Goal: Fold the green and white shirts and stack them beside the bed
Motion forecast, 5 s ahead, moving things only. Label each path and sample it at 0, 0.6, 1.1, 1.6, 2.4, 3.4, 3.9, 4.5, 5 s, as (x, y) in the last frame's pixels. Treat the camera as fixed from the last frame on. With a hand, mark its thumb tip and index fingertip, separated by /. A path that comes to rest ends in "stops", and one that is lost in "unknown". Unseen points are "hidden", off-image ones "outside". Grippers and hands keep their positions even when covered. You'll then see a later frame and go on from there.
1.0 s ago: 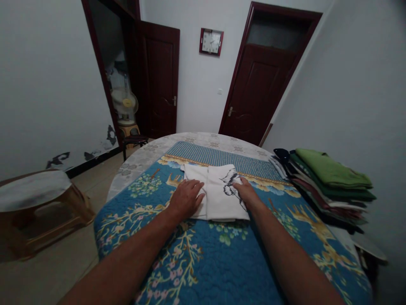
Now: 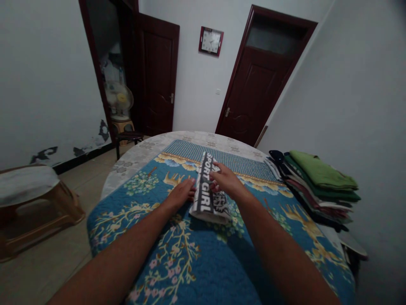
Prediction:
left hand: (195, 179)/(199, 183) (190, 185)/(195, 175) (202, 198)/(201, 186) (205, 209)/(210, 195) (204, 209)/(199, 190) (199, 206)/(198, 191) (201, 206)/(203, 191) (202, 205)/(196, 189) (200, 207)/(197, 193)
right hand: (211, 173)/(212, 164) (207, 198)/(210, 187) (206, 202)/(211, 188) (215, 205)/(212, 192) (206, 167)/(215, 166) (208, 208)/(215, 193) (207, 210)/(215, 194) (208, 211)/(216, 195) (217, 203)/(222, 190)

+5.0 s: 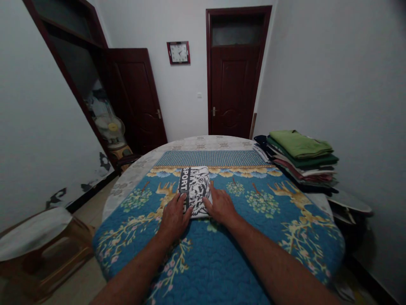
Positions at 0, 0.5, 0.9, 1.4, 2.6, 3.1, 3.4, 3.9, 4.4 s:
white printed T-shirt: (195, 190) (198, 191) (225, 191) (226, 191) (215, 194) (217, 197) stops
left hand: (189, 207)/(186, 196) (189, 206)/(190, 200) (198, 197)/(199, 190) (205, 179)/(201, 180) (209, 198)/(202, 186) (204, 199)/(193, 188) (197, 201)/(190, 191) (182, 200)/(186, 200) (188, 203)/(193, 192)
right hand: (203, 200)/(208, 187) (212, 196)/(209, 185) (244, 183)/(243, 178) (248, 186)/(246, 176) (214, 191)/(217, 181) (233, 182)/(237, 177) (238, 183)/(241, 178) (251, 184)/(246, 180) (241, 186)/(239, 178)

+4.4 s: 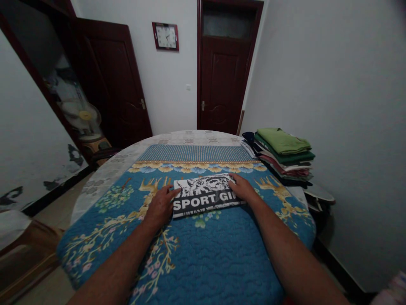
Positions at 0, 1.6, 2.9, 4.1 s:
white printed T-shirt: (204, 194) (203, 195) hidden (196, 188)
left hand: (175, 200)/(180, 189) (179, 190)/(179, 187) (166, 182)/(162, 178) (154, 182)/(155, 180)

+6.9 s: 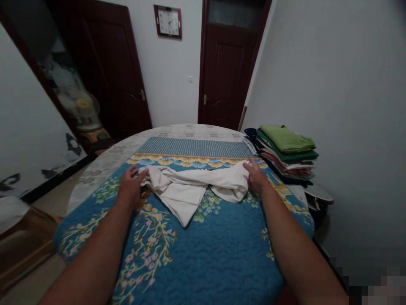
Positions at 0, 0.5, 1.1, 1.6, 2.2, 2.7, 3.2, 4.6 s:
white printed T-shirt: (193, 184) (188, 185) (196, 181) (191, 183) (196, 181) (196, 180) (191, 177) (185, 178)
left hand: (147, 171)/(141, 167) (141, 175)/(135, 165) (157, 181)/(147, 171) (151, 181)/(147, 173) (151, 181)/(147, 180) (173, 189)/(171, 174) (156, 169)/(154, 164) (131, 168)/(128, 161)
right hand: (242, 166)/(244, 161) (233, 173)/(230, 170) (253, 166)/(255, 165) (228, 185)/(227, 172) (240, 167)/(236, 167) (238, 168)/(235, 167) (247, 164)/(245, 164) (249, 169)/(255, 161)

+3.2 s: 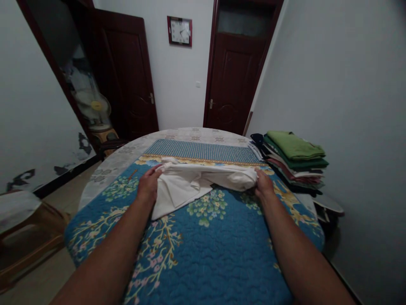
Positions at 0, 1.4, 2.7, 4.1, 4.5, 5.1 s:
white printed T-shirt: (198, 180) (192, 181) (171, 188) (135, 140) (136, 155) hidden
left hand: (165, 171)/(162, 166) (142, 168)/(139, 161) (122, 174)/(123, 179) (89, 155)/(88, 154) (97, 179)/(102, 177) unknown
right hand: (254, 169)/(252, 169) (257, 174)/(263, 167) (242, 174)/(244, 174) (172, 117)/(178, 107) (182, 169)/(179, 165) (186, 176)/(183, 171)

